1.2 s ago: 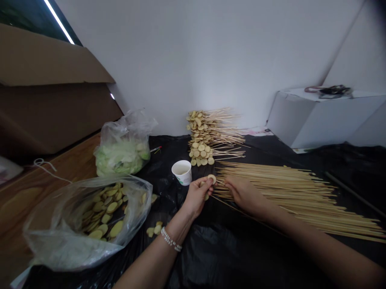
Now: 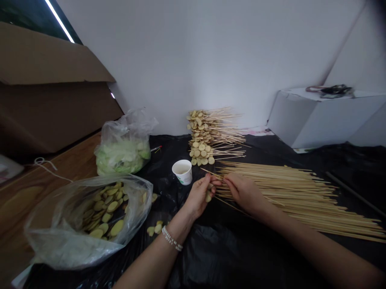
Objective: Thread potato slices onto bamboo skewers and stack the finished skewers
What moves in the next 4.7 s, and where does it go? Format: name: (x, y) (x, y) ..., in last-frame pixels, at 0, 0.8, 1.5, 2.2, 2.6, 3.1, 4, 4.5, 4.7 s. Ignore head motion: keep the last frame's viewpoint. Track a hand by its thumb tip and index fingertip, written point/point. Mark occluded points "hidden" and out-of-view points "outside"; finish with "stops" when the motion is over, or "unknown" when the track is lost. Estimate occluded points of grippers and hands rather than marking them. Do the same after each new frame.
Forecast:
bamboo skewer: (235, 185) (235, 181) (238, 176) (238, 182) (239, 181) (243, 178) (246, 177) stops
round potato slice: (218, 177) (219, 175) (222, 171) (221, 174) (222, 173) (223, 173) (227, 175) stops
round potato slice: hidden hidden (204, 184) (211, 179) (208, 176) (206, 174) stops
small potato slice: (209, 197) (208, 196) (205, 193) (204, 181) (202, 180) hidden hidden hidden hidden
left hand: (210, 173)/(218, 180) (215, 177)/(217, 178) (203, 175)/(209, 172) (212, 187)/(211, 170) (210, 186)/(209, 171) (206, 178)/(205, 172) (203, 175)/(203, 172) stops
right hand: (227, 181)/(225, 186) (228, 181)/(225, 184) (231, 178)/(225, 176) (230, 178)/(226, 179) (229, 177)/(227, 178) (232, 177)/(228, 178) (237, 177)/(232, 179) stops

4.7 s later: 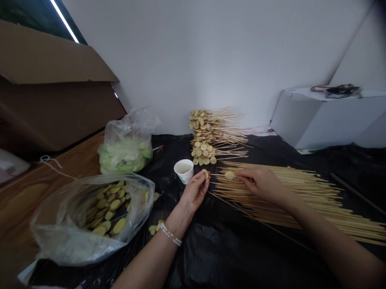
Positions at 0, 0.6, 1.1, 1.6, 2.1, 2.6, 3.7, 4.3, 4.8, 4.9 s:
bamboo skewer: (249, 177) (248, 178) (247, 180) (247, 181) (247, 182) (246, 181) (244, 190) stops
round potato slice: (230, 175) (228, 176) (227, 177) (226, 177) (226, 178) (225, 178) (223, 182) stops
left hand: (206, 175)/(205, 172) (206, 175)/(205, 172) (208, 176)/(206, 173) (209, 177)/(207, 174) (210, 177)/(208, 175) (208, 174)/(208, 175) (210, 176)/(210, 177) stops
right hand: (239, 177)/(235, 180) (239, 178)/(233, 180) (237, 180)/(235, 184) (235, 180)/(235, 187) (234, 182)/(234, 188) (233, 181)/(234, 186) (231, 185)/(232, 192) stops

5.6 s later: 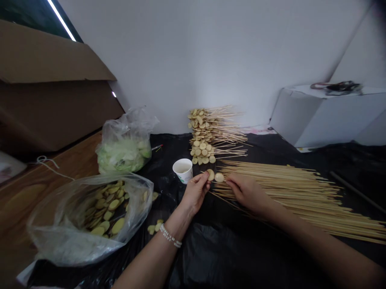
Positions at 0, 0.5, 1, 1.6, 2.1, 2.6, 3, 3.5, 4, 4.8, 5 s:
bamboo skewer: (240, 185) (242, 180) stops
round potato slice: (220, 177) (222, 173) (223, 174) (226, 172) (226, 173) (226, 173) (226, 174) (226, 176) stops
round potato slice: (210, 175) (213, 170) (214, 171) (217, 169) (216, 171) (217, 171) (216, 172) (216, 174) stops
small potato slice: hidden (206, 181) (205, 177) (205, 175) (207, 176) (207, 173) (204, 172) (204, 172) (204, 175) stops
left hand: (210, 173)/(210, 176) (206, 189)/(208, 169) (207, 183)/(207, 168) (207, 176)/(206, 173) (206, 175)/(205, 169) (207, 176)/(204, 172) (205, 174)/(204, 172) (203, 173)/(202, 170) (207, 175)/(205, 173) (207, 173)/(207, 174) (207, 174)/(208, 175)
right hand: (228, 182)/(229, 189) (231, 179)/(229, 183) (232, 178)/(230, 183) (235, 176)/(232, 180) (235, 177)/(231, 180) (235, 177)/(232, 181) (235, 177)/(231, 180) (235, 178)/(230, 182) (236, 180)/(233, 186) stops

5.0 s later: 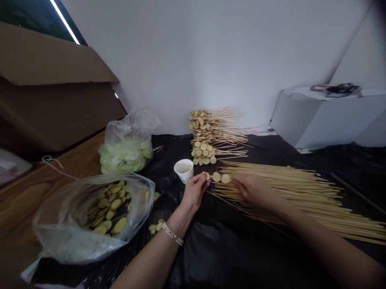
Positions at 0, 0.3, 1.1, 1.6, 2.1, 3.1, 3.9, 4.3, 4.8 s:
bamboo skewer: (245, 181) (244, 182) (244, 183) (244, 183) (242, 174) (280, 138) (220, 143) stops
round potato slice: (226, 178) (225, 179) (225, 179) (225, 179) (224, 175) (272, 122) (208, 142) stops
round potato slice: (217, 177) (216, 177) (216, 178) (216, 178) (214, 175) (268, 115) (201, 140) stops
small potato slice: (206, 176) (207, 176) (208, 177) (208, 177) (207, 176) (263, 108) (195, 141) stops
right hand: (235, 182)/(234, 187) (233, 181)/(235, 189) (233, 181)/(234, 189) (234, 182)/(233, 189) (237, 177)/(237, 181) (276, 138)/(276, 137) (219, 143)/(215, 145) (222, 142)/(218, 144) (240, 152)/(236, 153)

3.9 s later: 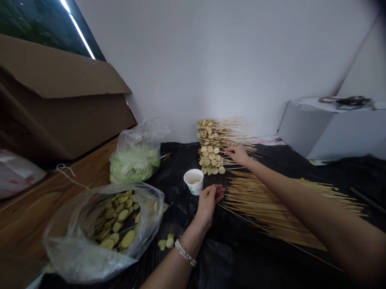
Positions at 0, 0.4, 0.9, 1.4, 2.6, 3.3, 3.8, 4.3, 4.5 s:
white paper cup: (194, 181) (194, 181) (194, 181) (194, 181) (198, 179) (212, 179) (207, 179) (227, 191) (229, 193)
bamboo skewer: hidden hidden hidden (274, 179) (270, 176) (273, 179) (271, 181) (279, 192) (278, 193)
left hand: (216, 183)/(222, 187) (216, 183)/(222, 187) (216, 183)/(222, 186) (218, 183)/(223, 186) (207, 181)/(189, 164) (218, 186)/(206, 165) (199, 176)/(201, 171) (218, 184)/(226, 180) (217, 182)/(228, 182)
right hand: (227, 153)/(224, 154) (231, 152)/(227, 153) (253, 163)/(248, 164) (267, 181)/(263, 185) (256, 176)/(254, 179) (255, 178)/(248, 173) (252, 180)/(245, 170) (237, 206)/(238, 173) (237, 208)/(236, 182)

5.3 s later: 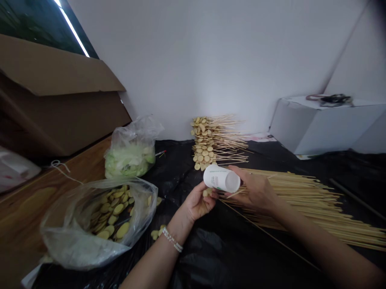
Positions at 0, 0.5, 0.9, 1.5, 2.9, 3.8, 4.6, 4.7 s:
white paper cup: (221, 179) (201, 170) (189, 172) (192, 171) (190, 176) stops
bamboo skewer: (256, 185) (250, 187) (247, 189) (249, 188) (251, 182) (251, 194) stops
oval potato slice: (207, 193) hidden hidden hidden (204, 192) (210, 190) (225, 183) (223, 185)
few potato slices: (213, 194) hidden hidden hidden (207, 195) (217, 195) (216, 200) (218, 202)
left hand: (211, 181)/(215, 183) (194, 172)/(192, 170) (182, 172)/(180, 170) (188, 169)/(187, 166) (210, 182)/(217, 176) (211, 181)/(223, 177) (219, 187)/(222, 184) (221, 187)/(221, 185)
right hand: (229, 193)/(230, 168) (234, 185)/(232, 186) (232, 188)/(231, 190) (233, 187)/(232, 188) (234, 178)/(233, 175) (222, 200)/(221, 193) (228, 189)/(222, 180) (226, 192)/(221, 182)

